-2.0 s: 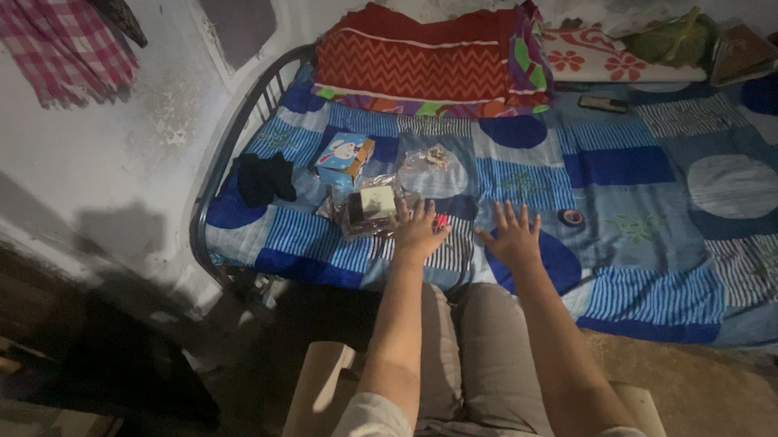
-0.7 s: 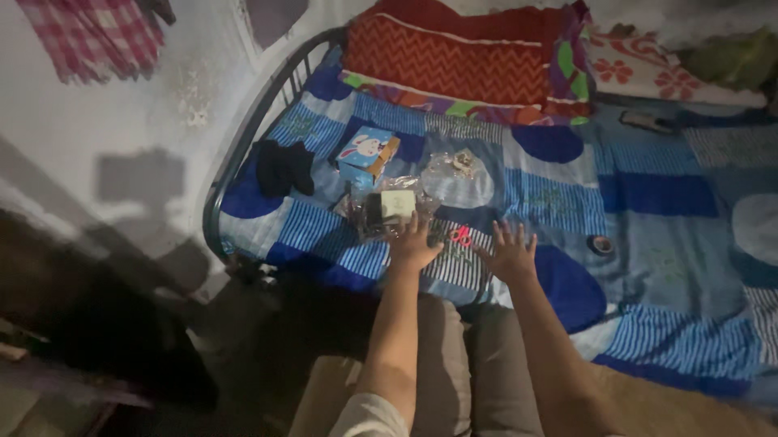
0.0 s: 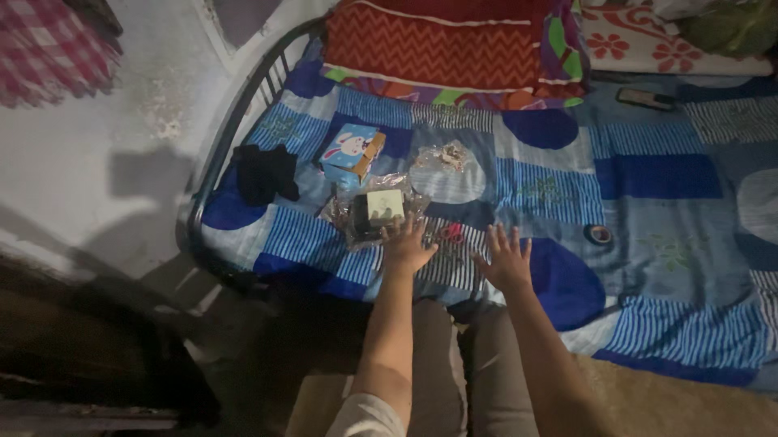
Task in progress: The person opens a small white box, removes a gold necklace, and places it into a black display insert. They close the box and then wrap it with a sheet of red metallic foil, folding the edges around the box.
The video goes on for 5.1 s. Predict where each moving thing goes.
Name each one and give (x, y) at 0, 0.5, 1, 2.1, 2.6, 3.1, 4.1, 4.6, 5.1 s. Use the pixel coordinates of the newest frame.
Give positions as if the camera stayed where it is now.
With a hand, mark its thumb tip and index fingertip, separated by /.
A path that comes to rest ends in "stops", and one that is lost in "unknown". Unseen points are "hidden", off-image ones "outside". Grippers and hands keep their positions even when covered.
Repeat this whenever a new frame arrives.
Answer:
pink-handled scissors: (450, 232) (450, 232) (458, 226) (473, 246) (499, 235) (534, 236) stops
white box sleeve with logo: (385, 205) (385, 205) (385, 205) (385, 205) (385, 205) (389, 196) (454, 214) (468, 223) (467, 229)
left hand: (436, 247)/(421, 218) (445, 246)/(429, 218) (467, 238)/(459, 216) (481, 254)/(476, 250) (478, 247)/(470, 235) (407, 211)/(385, 189) (463, 213)/(440, 211) (454, 222)/(446, 220) (450, 226)/(445, 229)
right hand: (471, 256)/(491, 226) (476, 255)/(496, 228) (478, 276)/(496, 251) (483, 255)/(482, 247) (504, 240)/(502, 237) (514, 231)/(538, 219) (457, 244)/(469, 228) (477, 239)/(480, 233) (483, 242)/(481, 240)

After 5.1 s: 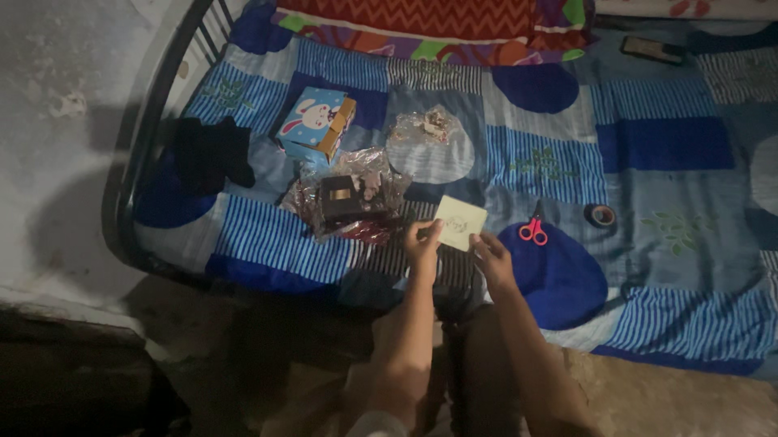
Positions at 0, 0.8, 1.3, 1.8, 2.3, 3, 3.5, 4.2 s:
white box sleeve with logo: (459, 222) (458, 231) (439, 226) (423, 214) stops
left hand: (439, 222)/(434, 224) (441, 229)/(435, 232) (424, 225)/(420, 229) (448, 227)/(424, 210) (473, 236)/(464, 229) (464, 234)/(456, 230) stops
right hand: (477, 238)/(475, 232) (488, 238)/(481, 235) (510, 239)/(504, 237) (515, 242)/(506, 240) (503, 239)/(498, 237) (469, 249)/(476, 238) (465, 252)/(476, 240) (467, 251)/(475, 245)

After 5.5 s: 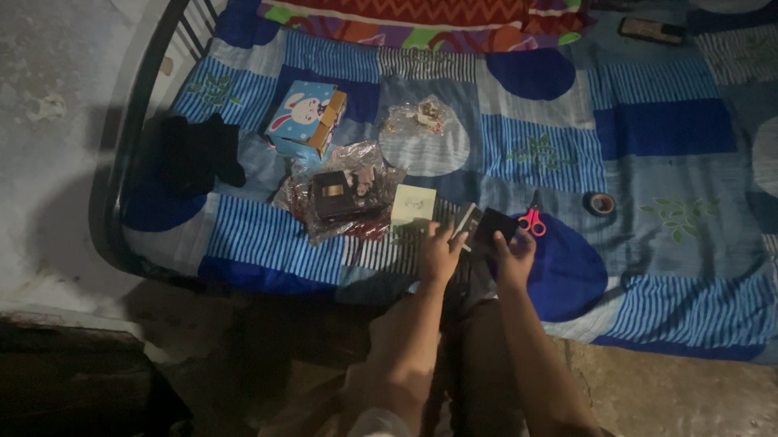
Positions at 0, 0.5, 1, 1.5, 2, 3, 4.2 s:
pale green box tray: (467, 228) (519, 241) (474, 224) (498, 228) stops
black display insert: (496, 228) (480, 209) (462, 191) (466, 195) stops
gold necklace: hidden hidden hidden hidden hidden (439, 121) (499, 162)
left hand: (466, 234)/(453, 220) (464, 247)/(467, 240) (466, 225)/(459, 211) (435, 172)/(416, 158) (434, 174)/(417, 156) (415, 167)/(406, 145) (453, 168)/(460, 168)
right hand: (497, 235)/(517, 229) (491, 214)/(502, 210) (476, 198)/(480, 191) (424, 151)/(423, 152) (404, 138)/(404, 134) (446, 115)/(443, 113) (542, 162)/(541, 155)

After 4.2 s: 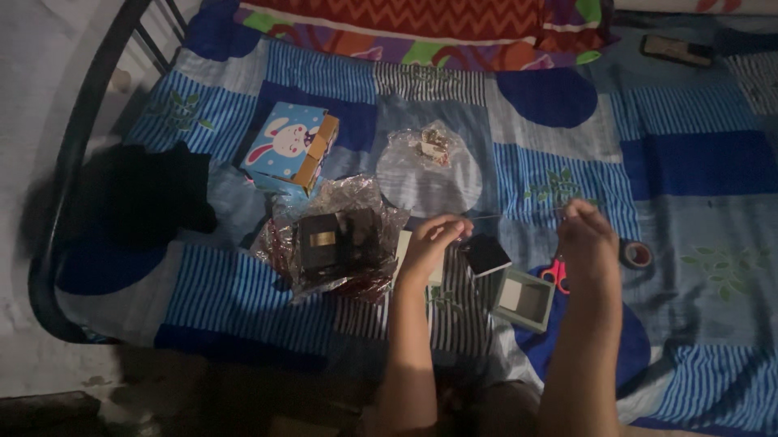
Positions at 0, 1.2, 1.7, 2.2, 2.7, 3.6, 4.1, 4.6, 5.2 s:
gold necklace: (517, 216) (485, 253) (478, 260) (472, 263) (467, 270) (471, 270) (468, 270) (486, 262) (449, 281)
left hand: (460, 225)/(469, 223) (470, 249)/(471, 239) (465, 265)/(466, 252) (455, 260)/(453, 244) (450, 259)/(445, 240) (462, 265)/(449, 239) (438, 261)/(428, 241) (411, 255)/(396, 235) (436, 270)/(431, 249)
right hand: (568, 216)/(567, 206) (501, 260)/(496, 248) (506, 257)/(496, 244) (479, 272)/(483, 250) (478, 278)/(475, 267) (480, 268)/(475, 267) (485, 280)/(478, 275) (549, 273)/(542, 272) (541, 260)/(540, 250)

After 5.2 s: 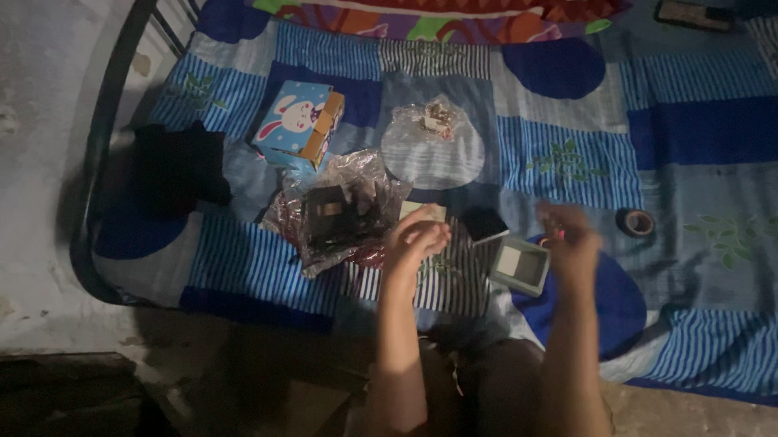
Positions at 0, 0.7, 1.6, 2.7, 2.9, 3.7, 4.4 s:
black display insert: (484, 225) (484, 225) (485, 223) (461, 229) (452, 237) (460, 246) (468, 253)
gold necklace: (452, 238) (478, 227) (523, 226) (541, 241) (531, 238) (524, 239) (478, 249)
left hand: (439, 226)/(436, 209) (449, 232)/(458, 231) (475, 223)/(458, 218) (452, 232)/(444, 215) (451, 237)/(440, 219) (456, 245)/(447, 229) (467, 247)/(466, 245)
right hand: (543, 220)/(543, 210) (503, 228)/(498, 220) (521, 238)/(528, 229) (538, 256)/(547, 245) (526, 252)/(538, 240) (520, 252)/(526, 238) (485, 261)/(488, 247)

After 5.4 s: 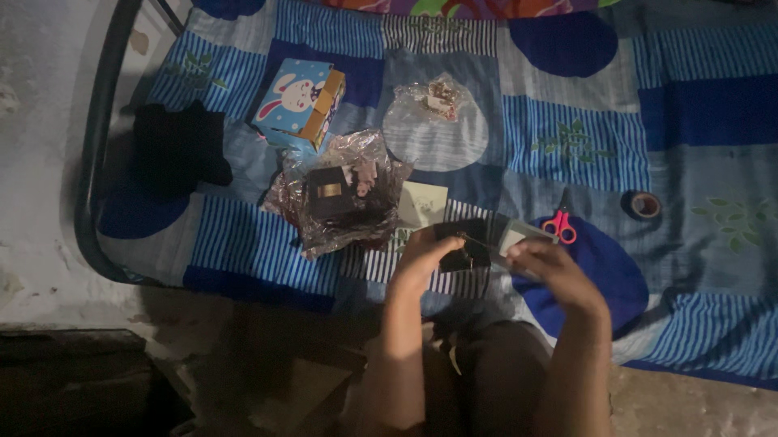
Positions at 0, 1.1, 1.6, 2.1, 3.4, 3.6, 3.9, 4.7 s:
black display insert: (462, 244) (475, 258) (471, 249) (477, 258) (473, 237) (480, 235) (493, 224) (467, 216)
gold necklace: (469, 240) (478, 259) (476, 255) (481, 263) (482, 237) (488, 232) (501, 223) (493, 248)
left hand: (459, 243)/(459, 236) (472, 258)/(464, 244) (471, 258)/(469, 239) (476, 263)/(472, 242) (454, 214)/(456, 217) (459, 219)/(463, 215) (470, 243)/(470, 227) (464, 222)/(459, 212)
right hand: (515, 253)/(509, 258) (527, 214)/(519, 222) (544, 235)/(538, 237) (521, 239)/(508, 232) (489, 236)/(479, 232) (495, 230)/(487, 228) (507, 225)/(500, 218) (497, 248)/(493, 225)

